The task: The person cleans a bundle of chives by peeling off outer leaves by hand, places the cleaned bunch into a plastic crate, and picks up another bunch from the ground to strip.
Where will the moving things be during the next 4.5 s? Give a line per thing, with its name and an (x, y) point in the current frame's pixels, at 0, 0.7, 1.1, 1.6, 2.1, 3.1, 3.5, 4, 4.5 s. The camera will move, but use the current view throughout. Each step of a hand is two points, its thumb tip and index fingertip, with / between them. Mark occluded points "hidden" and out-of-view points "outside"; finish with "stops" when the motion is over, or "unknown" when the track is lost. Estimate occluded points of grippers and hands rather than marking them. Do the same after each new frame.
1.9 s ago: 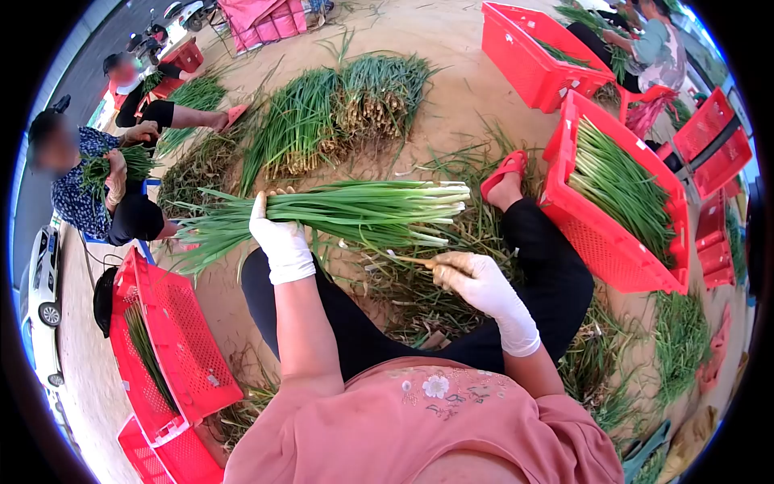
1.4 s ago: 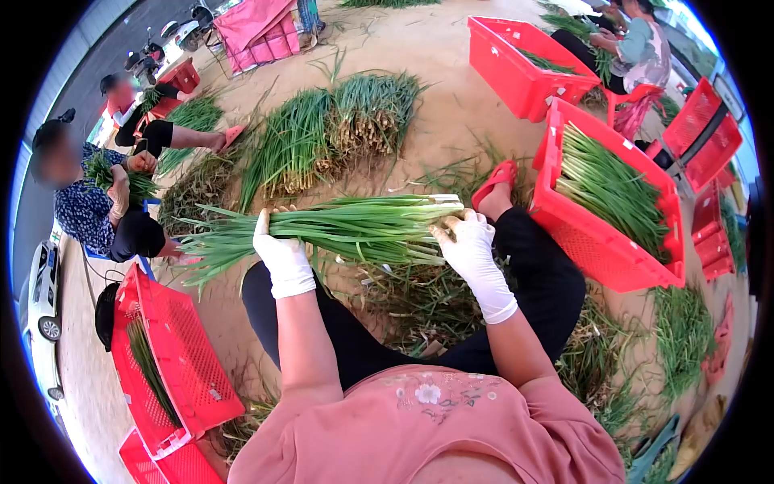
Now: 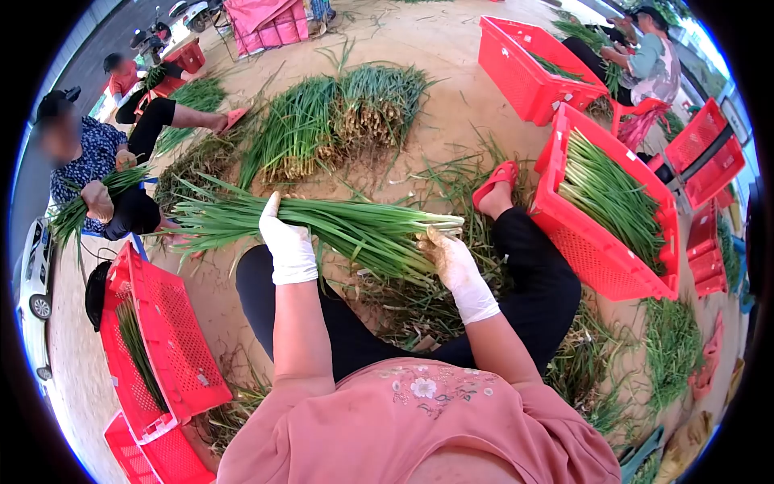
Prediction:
bunch of green chives: (329, 225) (293, 227) (311, 226) (321, 229) (319, 227) (307, 225) stops
left hand: (273, 195)/(280, 197) (234, 210)/(240, 207) (259, 197)/(265, 199) (267, 190)/(272, 193) (272, 191)/(277, 193) (263, 198)/(275, 196) (252, 197)/(259, 199) (259, 194)/(266, 198) (265, 201)/(268, 197)
right hand: (432, 230)/(424, 233) (589, 235)/(594, 240) (403, 232)/(405, 223) (425, 235)/(428, 226) (491, 228)/(493, 229) (316, 320)/(312, 313) (449, 233)/(451, 230) (489, 234)/(492, 240) (394, 253)/(392, 248)

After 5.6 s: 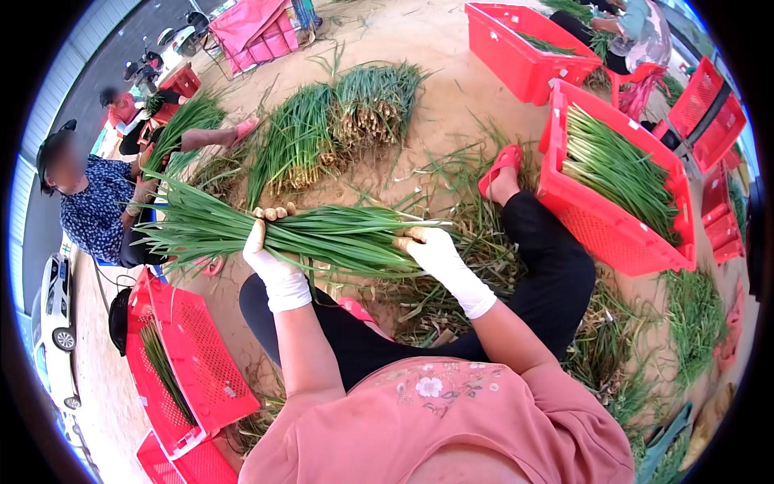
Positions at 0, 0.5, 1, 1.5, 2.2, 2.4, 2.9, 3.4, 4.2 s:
bunch of green chives: (308, 235) (303, 235) (308, 236) (283, 224) (448, 195) (453, 225) (435, 206) (412, 222) (402, 223)
left hand: (256, 220)/(260, 216) (237, 225)/(240, 221) (245, 225)/(247, 220) (219, 200)/(225, 199) (491, 133)/(482, 133) (502, 132)/(458, 93) (449, 295)/(448, 283) (433, 283)/(433, 280) (424, 274)/(426, 271)
right hand: (398, 244)/(401, 233) (485, 233)/(484, 220) (418, 270)/(417, 270) (494, 228)/(499, 242) (451, 209)/(434, 198) (483, 199)/(455, 196) (451, 185)/(429, 190) (419, 252)/(428, 251) (458, 235)/(464, 236)

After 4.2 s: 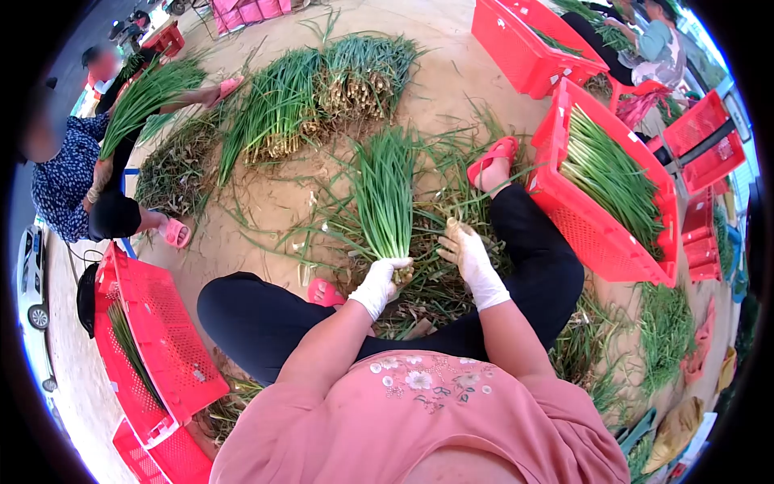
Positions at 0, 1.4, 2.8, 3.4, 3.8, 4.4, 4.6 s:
bunch of green chives: (387, 206) (396, 210) (381, 208) (373, 207) (414, 202) (414, 216) (416, 215)
left hand: (407, 262)/(409, 258) (409, 272)/(410, 269) (398, 261)/(399, 259) (396, 260)/(392, 257) (399, 285)/(384, 271) (415, 271)/(420, 269) (417, 273)/(418, 271)
right hand: (449, 226)/(453, 225) (424, 243)/(425, 243) (416, 251)/(415, 254) (517, 228)/(501, 224) (393, 247)/(389, 240) (420, 253)/(417, 256) (414, 256)/(413, 256)

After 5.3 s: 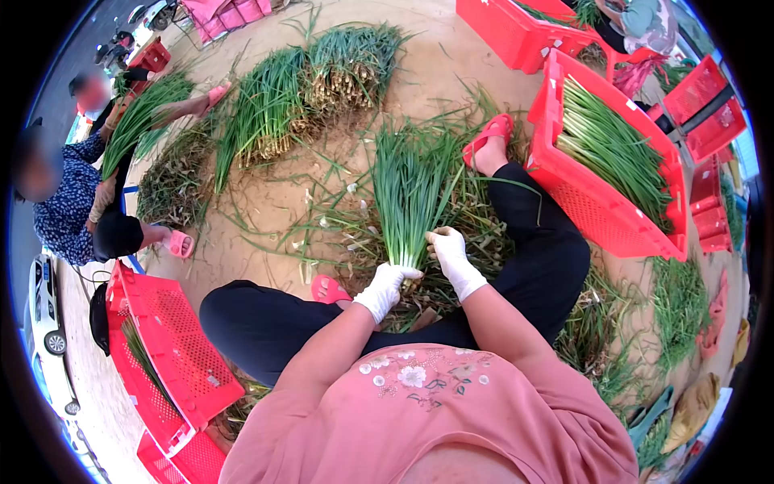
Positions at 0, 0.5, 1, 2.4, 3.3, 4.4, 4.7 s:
bunch of green chives: (408, 203) (407, 200) (407, 199) (384, 188) (341, 188) (386, 213) (387, 216)
left hand: (418, 273)/(415, 263) (412, 267)/(412, 261) (422, 278)/(419, 264) (387, 276)/(381, 253) (304, 318)/(303, 297) (317, 338)/(315, 314) (319, 342)/(319, 316)
right hand: (426, 234)/(431, 234) (420, 249)/(416, 250) (403, 234)/(409, 236) (392, 210)/(403, 184) (408, 171)/(410, 163) (447, 127)/(443, 133) (445, 133)/(443, 140)

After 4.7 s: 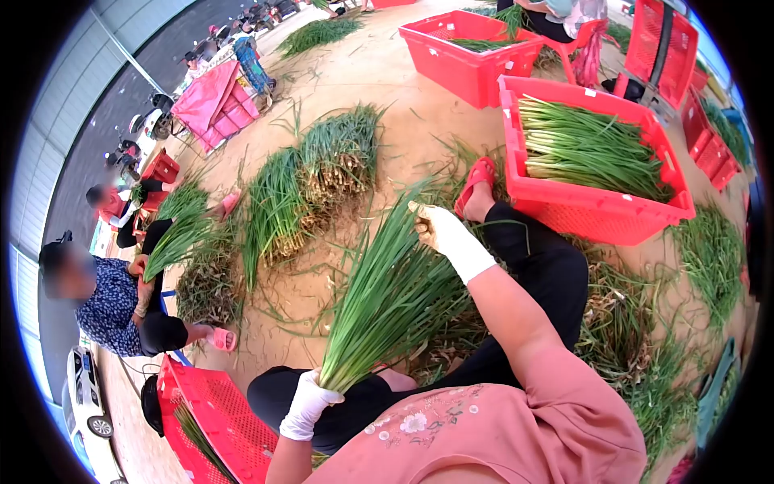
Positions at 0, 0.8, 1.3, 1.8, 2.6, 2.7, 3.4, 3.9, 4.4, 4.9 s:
bunch of green chives: (381, 288) (385, 306) (354, 295) (355, 306) (357, 307) (352, 308) (334, 267) (361, 281) (373, 271) (414, 260)
left hand: (345, 399)/(343, 379) (326, 408)/(334, 384) (309, 415)/(309, 385) (310, 415)/(310, 392) (311, 416)/(312, 390) (311, 415)/(311, 390) (342, 347)/(341, 327) (375, 326)/(377, 320) (387, 339)/(379, 322) (414, 334)/(385, 307)
right hand: (415, 204)/(415, 210) (496, 185)/(499, 192) (444, 190)/(427, 206) (450, 207)/(451, 206) (449, 215)/(450, 214) (463, 213)/(471, 210) (402, 331)/(400, 323) (395, 315)/(394, 315) (394, 309)/(389, 314) (409, 316)/(404, 307)

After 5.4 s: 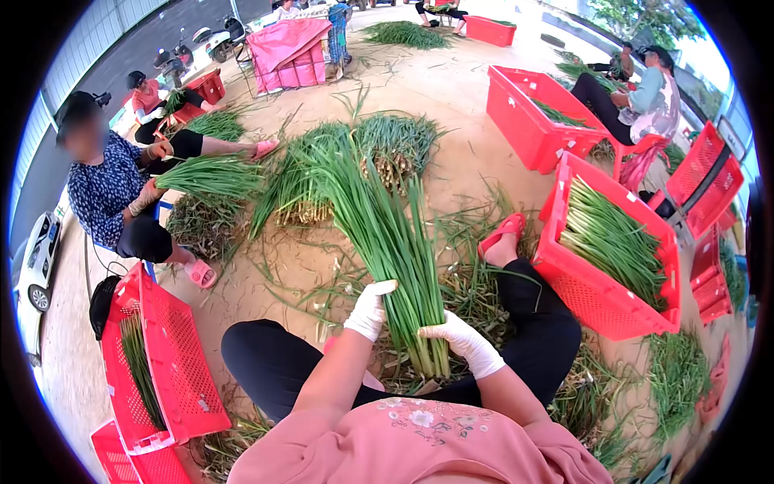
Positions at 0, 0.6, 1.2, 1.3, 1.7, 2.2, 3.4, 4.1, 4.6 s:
bunch of green chives: (387, 248) (397, 249) (419, 245) (422, 245) (433, 235) (456, 240) (476, 260) (481, 271) (477, 275)
left hand: (394, 284)/(407, 270) (399, 276)/(412, 267) (422, 300)/(437, 278) (423, 299)/(437, 278) (426, 300)/(439, 279) (428, 310)/(440, 289) (427, 332)/(443, 309) (426, 338)/(441, 318) (424, 337)/(438, 321)
right hand: (420, 336)/(414, 314) (425, 320)/(420, 298) (416, 339)/(405, 317) (420, 327)/(419, 302) (485, 228)/(490, 209) (532, 222)/(531, 218) (555, 220)/(551, 215) (558, 225)/(548, 230) (556, 225)/(545, 223)

